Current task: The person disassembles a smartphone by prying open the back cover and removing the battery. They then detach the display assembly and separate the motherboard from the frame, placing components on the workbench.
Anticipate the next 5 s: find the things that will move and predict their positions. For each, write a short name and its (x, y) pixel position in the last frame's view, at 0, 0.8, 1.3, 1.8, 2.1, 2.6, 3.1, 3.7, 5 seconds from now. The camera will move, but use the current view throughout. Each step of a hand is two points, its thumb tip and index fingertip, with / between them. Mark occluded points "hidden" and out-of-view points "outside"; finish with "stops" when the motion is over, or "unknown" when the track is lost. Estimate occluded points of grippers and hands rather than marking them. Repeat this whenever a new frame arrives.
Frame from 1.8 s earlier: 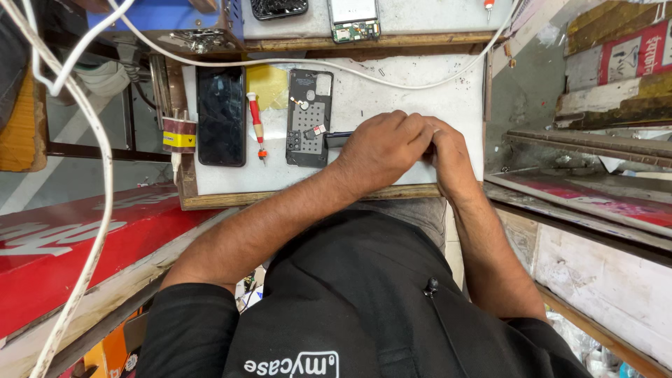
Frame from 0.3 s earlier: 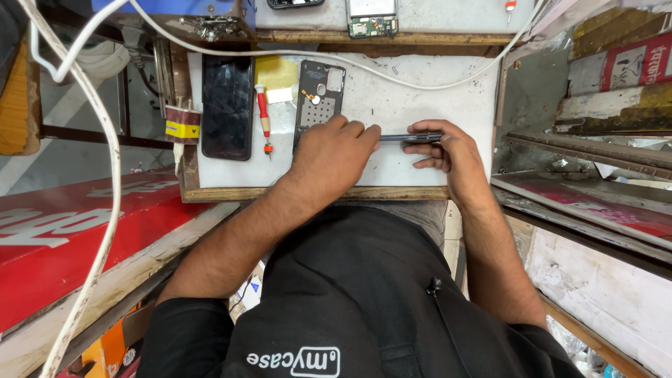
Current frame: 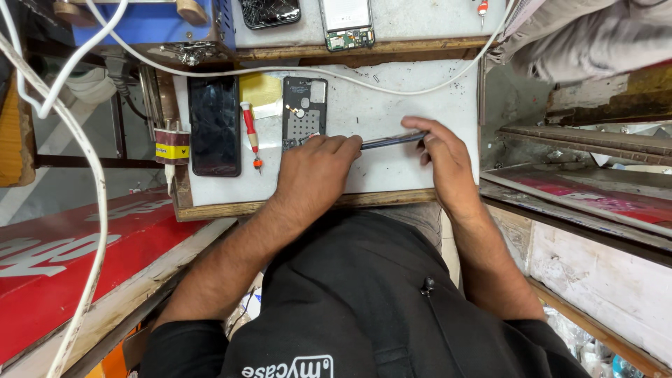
opened smartphone with exposed internals: (376, 144) (388, 128) (388, 125) (388, 123) (391, 123) (392, 122) (393, 127) (391, 126) (409, 130)
left hand: (352, 156)/(353, 147) (373, 163)/(365, 150) (360, 164)/(364, 138) (358, 164)/(363, 141) (358, 163)/(364, 136) (347, 167)/(366, 128) (349, 170)/(360, 146) (353, 170)/(353, 156) (369, 172)/(377, 155)
right hand: (432, 140)/(406, 124) (439, 105)/(438, 90) (430, 99)/(433, 91) (426, 99)/(429, 91) (428, 98)/(430, 89) (431, 94)/(429, 85) (434, 100)/(435, 89) (433, 103)/(433, 91) (457, 89)/(450, 83)

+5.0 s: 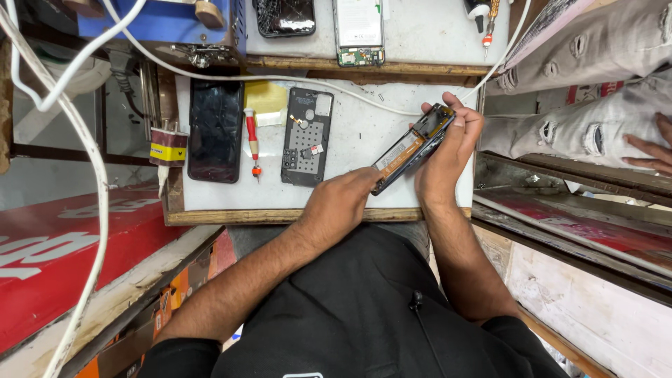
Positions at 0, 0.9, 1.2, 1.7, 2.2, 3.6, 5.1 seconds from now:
opened smartphone with exposed internals: (412, 149) (396, 153) (397, 152) (395, 153) (395, 151) (402, 151) (401, 153)
left hand: (369, 187)/(378, 171) (272, 120)/(266, 110) (284, 126)/(280, 117) (347, 186)/(347, 176) (348, 182)/(349, 172) (378, 174)/(373, 167) (336, 166)/(341, 147)
right hand: (460, 114)/(453, 107) (439, 134)/(444, 130) (436, 133)/(441, 129) (434, 131)/(440, 127) (432, 132)/(439, 126) (450, 134)/(427, 132) (449, 136)/(448, 132)

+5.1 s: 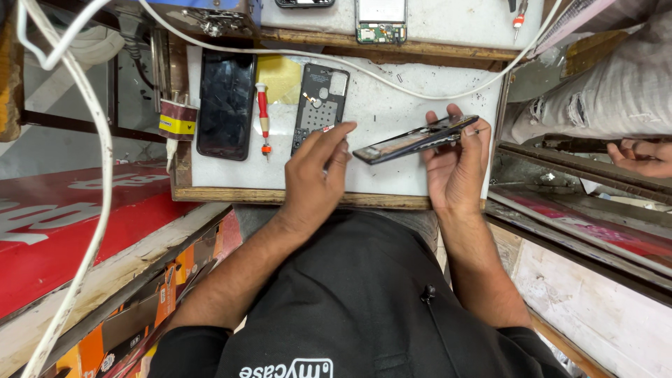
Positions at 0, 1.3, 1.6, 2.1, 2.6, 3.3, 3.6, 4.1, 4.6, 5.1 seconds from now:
left hand: (348, 149)/(354, 130) (366, 160)/(366, 143) (368, 162)/(369, 145) (361, 157)/(377, 138) (354, 156)/(372, 137) (353, 151)/(365, 135) (349, 151)/(358, 134) (348, 150)/(353, 137) (342, 159)/(356, 139) (352, 146)/(357, 133)
right hand: (469, 123)/(468, 120) (412, 145)/(414, 137) (393, 154)/(400, 145) (396, 152)/(399, 143) (397, 150)/(397, 138) (392, 147)/(386, 144) (387, 150)/(374, 133) (382, 145)/(378, 143) (384, 146)/(379, 144) (387, 142)/(380, 141)

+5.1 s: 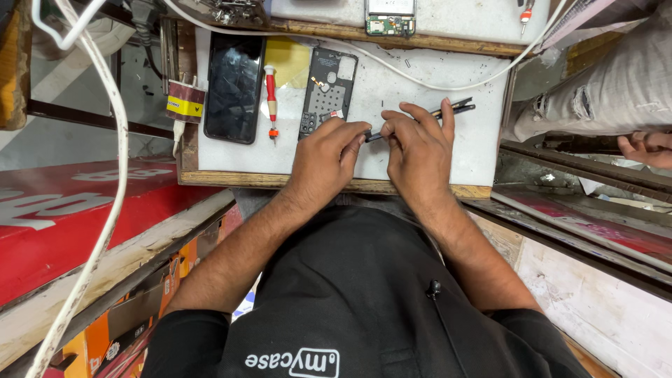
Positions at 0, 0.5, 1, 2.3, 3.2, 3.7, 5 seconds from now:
opened smartphone with exposed internals: (418, 121) (415, 117) (416, 115) (414, 118) (406, 122) stops
red precision screwdriver: (272, 103) (272, 103) (272, 103) (272, 103) (286, 111) (296, 117) (279, 109)
left hand: (360, 138)/(365, 125) (351, 136)/(352, 124) (356, 135)/(361, 124) (338, 142)/(353, 131) (285, 114)/(281, 69) (299, 127)/(294, 84) (390, 361)/(395, 353)
right hand: (394, 135)/(388, 133) (373, 137)/(380, 128) (372, 138)/(381, 125) (370, 146)/(370, 124) (376, 137)/(372, 106) (373, 143)/(369, 116) (381, 139)/(377, 122)

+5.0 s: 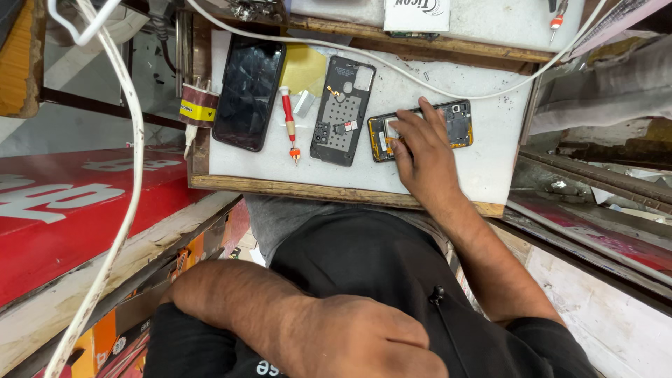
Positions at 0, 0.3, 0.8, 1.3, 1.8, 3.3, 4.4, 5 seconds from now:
thin metal pry blade: (302, 103) (302, 103) (302, 103) (310, 98) (319, 99) hidden (367, 130) (368, 127)
left hand: outside/(407, 372) (398, 337)/(383, 356) (317, 121)/(327, 101) (314, 102)/(298, 95) (323, 107)/(318, 93) (368, 134)/(369, 125) (372, 129)/(372, 123) (372, 128)/(371, 121)
right hand: (396, 144)/(393, 125) (386, 153)/(384, 141) (389, 147)/(384, 133) (384, 142)/(384, 136) (388, 153)/(387, 135) (385, 157)/(384, 135) (387, 158)/(377, 134) (386, 153)/(381, 133)

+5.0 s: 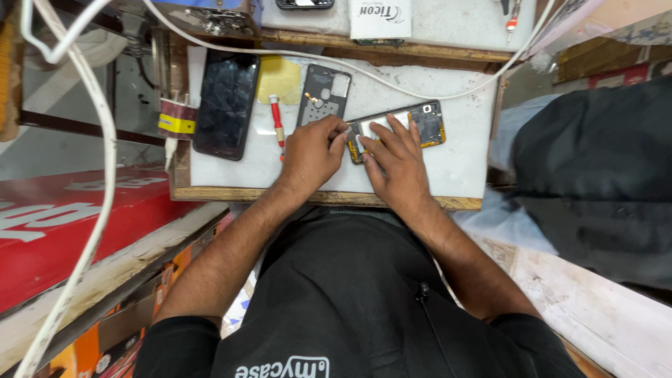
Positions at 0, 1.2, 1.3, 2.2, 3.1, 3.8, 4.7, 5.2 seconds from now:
grey perforated phone inner cover: (322, 108) (322, 108) (322, 108) (322, 108) (322, 108) (322, 108) (322, 108) (294, 110)
thin metal pry blade: (344, 131) (347, 133) (342, 133) (278, 79) (278, 79) (278, 79) (278, 79) hidden
left hand: (348, 132)/(347, 126) (349, 133)/(350, 125) (343, 131)/(346, 120) (359, 167)/(346, 123) (363, 170)/(342, 121) (353, 141)/(353, 136) (327, 134)/(320, 120) (275, 89)/(266, 79)
right hand: (363, 156)/(357, 136) (360, 141)/(360, 131) (361, 141)/(358, 132) (361, 137)/(357, 126) (353, 152)/(360, 136) (382, 143)/(366, 121) (376, 155)/(365, 132) (362, 141)/(354, 130)

